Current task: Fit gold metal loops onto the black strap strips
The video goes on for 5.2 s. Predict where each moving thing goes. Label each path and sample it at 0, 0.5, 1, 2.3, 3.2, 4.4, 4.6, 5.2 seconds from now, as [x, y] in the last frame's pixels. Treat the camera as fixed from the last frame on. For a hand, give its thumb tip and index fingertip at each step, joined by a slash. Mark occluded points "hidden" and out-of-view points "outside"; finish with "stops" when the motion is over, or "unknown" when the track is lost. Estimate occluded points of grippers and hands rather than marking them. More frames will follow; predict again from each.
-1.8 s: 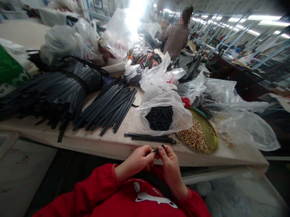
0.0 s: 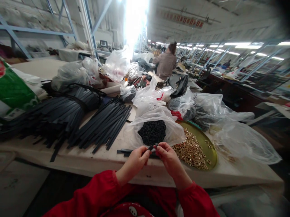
black strap strip: [150, 149] [150, 161] [151, 167] [145, 177] [147, 187] [145, 189] [149, 189] [148, 190]
small black keeper loop: [155, 146] [153, 161] [154, 166] [150, 185] [148, 188] stops
left hand: [151, 152]/[150, 158] [153, 169]/[153, 175] [153, 169]/[154, 174] [150, 177]/[147, 176] [152, 188]/[149, 198] [146, 195]/[148, 198] [148, 191]/[148, 199] [149, 187]/[148, 188]
right hand: [158, 146]/[158, 147] [155, 162]/[151, 158] [156, 163]/[150, 162] [153, 181]/[156, 181] [149, 188]/[148, 180] [151, 182]/[155, 183] [153, 182]/[154, 181] [152, 185]/[153, 186]

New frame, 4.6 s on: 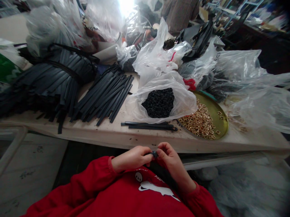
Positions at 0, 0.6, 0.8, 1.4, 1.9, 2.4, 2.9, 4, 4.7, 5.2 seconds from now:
black strap strip: [152, 154] [152, 156] [153, 154] [151, 159] [152, 158] [152, 153] [146, 144] [143, 129] stops
black strap strip: hidden hidden hidden hidden hidden hidden hidden [115, 91] [129, 124] [141, 131]
small black keeper loop: [155, 154] [154, 156] [155, 153] [153, 159] [153, 158] [153, 152] [159, 143] hidden hidden hidden
left hand: [152, 157]/[152, 163] [153, 154]/[151, 154] [154, 154]/[153, 153] [152, 159]/[151, 158] [151, 157]/[153, 155] [152, 155]/[149, 163] [158, 145]/[155, 152] [118, 103]/[117, 104] [134, 125]/[135, 125] [146, 130]/[148, 131]
right hand: [157, 150]/[158, 149] [156, 152]/[157, 153] [156, 151]/[157, 153] [155, 159]/[155, 160] [156, 158]/[153, 155] [158, 156]/[154, 151] [162, 144]/[158, 140] [165, 123]/[167, 120] [154, 130]/[151, 131] [157, 125]/[156, 134]

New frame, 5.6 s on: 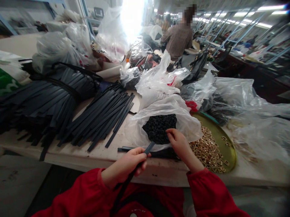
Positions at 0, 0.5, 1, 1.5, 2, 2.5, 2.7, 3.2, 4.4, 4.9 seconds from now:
black strap strip: [135, 170] [135, 173] [144, 159] [145, 169] [156, 178] [150, 173] [152, 171] [161, 167] [150, 174] [149, 177]
gold metal loop: hidden hidden hidden hidden hidden hidden hidden [178, 166] [161, 180] [162, 179]
small black keeper loop: hidden hidden [162, 144] [159, 164] [159, 177] hidden hidden hidden hidden hidden
left hand: [148, 156]/[149, 157] [146, 157]/[150, 155] [151, 153]/[151, 163] [153, 167]/[151, 174] [157, 178]/[157, 168] [160, 171]/[157, 179] [158, 168]/[156, 176] [172, 171]/[170, 167] [161, 180]/[160, 183] [156, 178]/[155, 186]
right hand: [168, 134]/[165, 133] [159, 137]/[159, 137] [164, 145]/[166, 147] [161, 166]/[160, 160] [162, 178]/[162, 172] [190, 159]/[188, 155] [198, 148]/[199, 149] [178, 166]/[177, 168] [160, 185]/[161, 172] [164, 180]/[163, 177]

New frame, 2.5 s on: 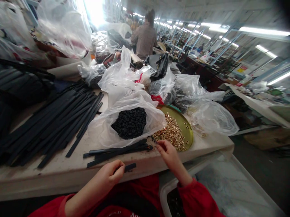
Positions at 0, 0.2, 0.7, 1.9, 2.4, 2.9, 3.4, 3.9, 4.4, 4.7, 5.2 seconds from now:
black strap strip: [117, 172] [118, 169] [125, 162] [115, 173] [113, 176] [118, 179] [117, 182] [121, 182] [118, 184] [116, 170] [112, 162]
gold metal loop: hidden hidden [142, 156] [125, 175] [126, 173] [123, 176] [122, 178] [121, 180] [120, 182] [119, 168] [118, 157]
left hand: [127, 167]/[125, 175] [125, 164]/[124, 173] [134, 163]/[134, 160] [125, 175]/[125, 178] [121, 174]/[120, 183] [122, 179]/[122, 187] [123, 184]/[122, 187] [123, 186]/[120, 188] [120, 187]/[117, 192] [120, 171]/[123, 166] [118, 161]/[119, 163]
right hand: [156, 147]/[156, 144] [165, 136]/[166, 137] [141, 156]/[142, 159] [124, 180]/[126, 167] [127, 174]/[128, 171] [125, 175]/[127, 169] [123, 176]/[125, 174] [128, 173]/[124, 175] [121, 183]/[125, 182] [123, 167]/[122, 168] [137, 131]/[136, 130]

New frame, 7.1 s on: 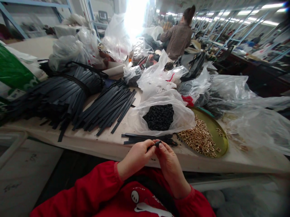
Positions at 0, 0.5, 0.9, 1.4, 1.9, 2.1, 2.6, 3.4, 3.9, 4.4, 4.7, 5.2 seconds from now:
black strap strip: [151, 146] [149, 151] [149, 158] [151, 159] [150, 169] [151, 172] [156, 164] [151, 135] [147, 137] stops
black strap strip: [124, 115] [124, 115] [124, 115] [124, 115] [124, 115] [124, 115] [124, 115] [124, 115] [123, 112] [138, 141] [143, 137] [135, 147]
gold metal loop: hidden [155, 152] [157, 159] hidden hidden hidden hidden hidden hidden hidden hidden hidden
small black keeper loop: [158, 144] [159, 154] [154, 163] [153, 160] [152, 170] [153, 174] [157, 164] hidden hidden hidden hidden hidden
left hand: [156, 148]/[159, 149] [154, 152]/[153, 146] [154, 158]/[151, 156] [153, 161]/[152, 160] [153, 173]/[155, 167] [154, 176]/[155, 169] [157, 167]/[154, 175] [145, 137]/[147, 135] [118, 123]/[121, 119] [137, 147]/[142, 141] [143, 139]/[144, 141] [146, 135]/[146, 135]
right hand: [160, 145]/[159, 141] [165, 151]/[159, 153] [157, 163]/[159, 161] [155, 157]/[156, 157] [156, 168]/[154, 166] [156, 170]/[153, 166] [162, 163]/[157, 159] [169, 135]/[171, 131] [166, 139]/[171, 131] [151, 154]/[148, 152] [166, 129]/[160, 131] [162, 122]/[160, 122]

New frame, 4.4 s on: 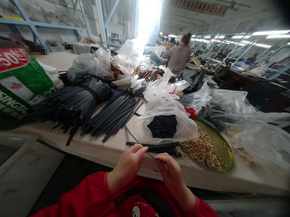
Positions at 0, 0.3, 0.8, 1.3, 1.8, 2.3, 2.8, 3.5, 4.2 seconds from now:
black strap strip: [144, 149] [148, 145] [141, 154] [142, 160] [143, 165] [148, 159] [147, 159] [148, 161] [147, 162]
small black keeper loop: hidden hidden [164, 131] [167, 139] [164, 154] [159, 157] [156, 159] [157, 166] [156, 167]
left hand: [144, 154]/[149, 149] [150, 147]/[150, 149] [152, 143]/[152, 143] [154, 151]/[155, 150] [155, 158]/[157, 160] [159, 160]/[157, 160] [154, 160]/[153, 162] [155, 167]/[154, 170] [155, 167]/[153, 170]
right hand: [158, 162]/[154, 160] [172, 138]/[165, 140] [166, 132]/[164, 131] [168, 139]/[167, 137] [166, 153]/[165, 152] [162, 156]/[161, 162] [157, 160]/[157, 162] [159, 165]/[159, 166] [157, 170]/[153, 167]

